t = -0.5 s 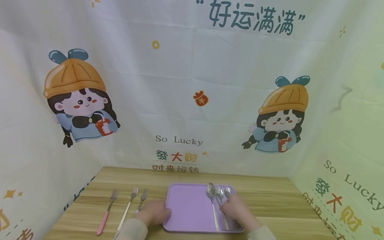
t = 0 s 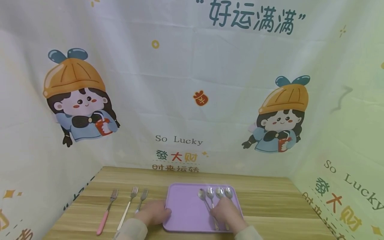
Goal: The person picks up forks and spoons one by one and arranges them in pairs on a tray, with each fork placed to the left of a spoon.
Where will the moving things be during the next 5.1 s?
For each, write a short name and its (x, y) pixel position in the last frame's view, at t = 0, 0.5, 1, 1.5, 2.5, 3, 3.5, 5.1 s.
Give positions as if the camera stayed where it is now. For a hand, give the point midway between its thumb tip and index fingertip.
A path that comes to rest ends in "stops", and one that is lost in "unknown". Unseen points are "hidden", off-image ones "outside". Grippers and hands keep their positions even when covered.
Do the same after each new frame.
left hand: (167, 204) (167, 203) (167, 203) (167, 204) (167, 204) (167, 203) (167, 203) (147, 193)
right hand: (208, 206) (203, 208) (202, 210) (201, 209) (229, 189) (231, 201) stops

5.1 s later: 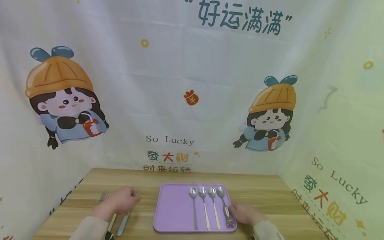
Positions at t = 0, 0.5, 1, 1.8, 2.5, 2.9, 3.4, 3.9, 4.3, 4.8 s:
blue-handled fork: (127, 216) (127, 216) (127, 216) (129, 212) (130, 212) (131, 212) (136, 204) (145, 200) (154, 201) (167, 203)
left hand: (137, 195) (127, 201) (126, 210) (126, 211) (130, 211) (131, 211) (136, 205) (144, 200) (152, 200) (164, 202)

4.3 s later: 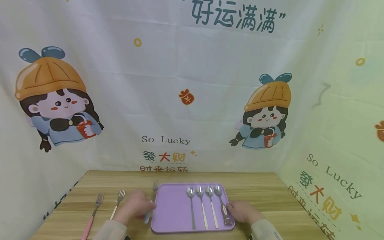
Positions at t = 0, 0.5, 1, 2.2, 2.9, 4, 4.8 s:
blue-handled fork: (151, 202) (164, 204) (172, 206) (180, 208) stops
left hand: (149, 201) (161, 202) (169, 204) (177, 205) (176, 205) (135, 198) (113, 206)

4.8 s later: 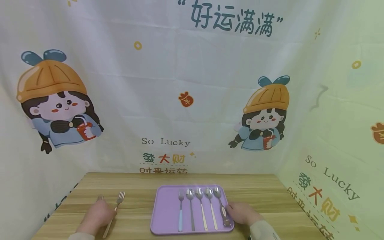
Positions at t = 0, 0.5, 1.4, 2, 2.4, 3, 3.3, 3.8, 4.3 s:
slim silver fork: (113, 214) (115, 214) (115, 214) (115, 214) (116, 214) (124, 209) (133, 205) (148, 205) (160, 207)
left hand: (113, 207) (113, 210) (115, 211) (115, 210) (115, 210) (121, 206) (130, 202) (144, 201) (155, 204)

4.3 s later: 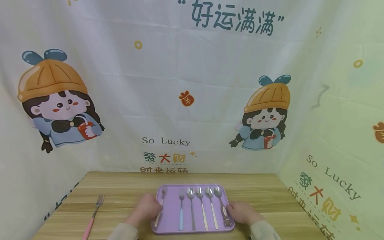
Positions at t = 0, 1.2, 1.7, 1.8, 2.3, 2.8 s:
slim silver fork: (161, 207) (170, 210) stops
left hand: (156, 203) (166, 206) (169, 206) (169, 206) (166, 204) (152, 204)

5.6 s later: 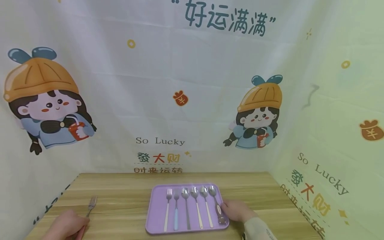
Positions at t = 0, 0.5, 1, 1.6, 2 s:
pink-handled fork: (86, 219) (86, 219) (93, 215) (123, 209) (141, 206)
left hand: (88, 220) (89, 221) (97, 215) (124, 209) (140, 207)

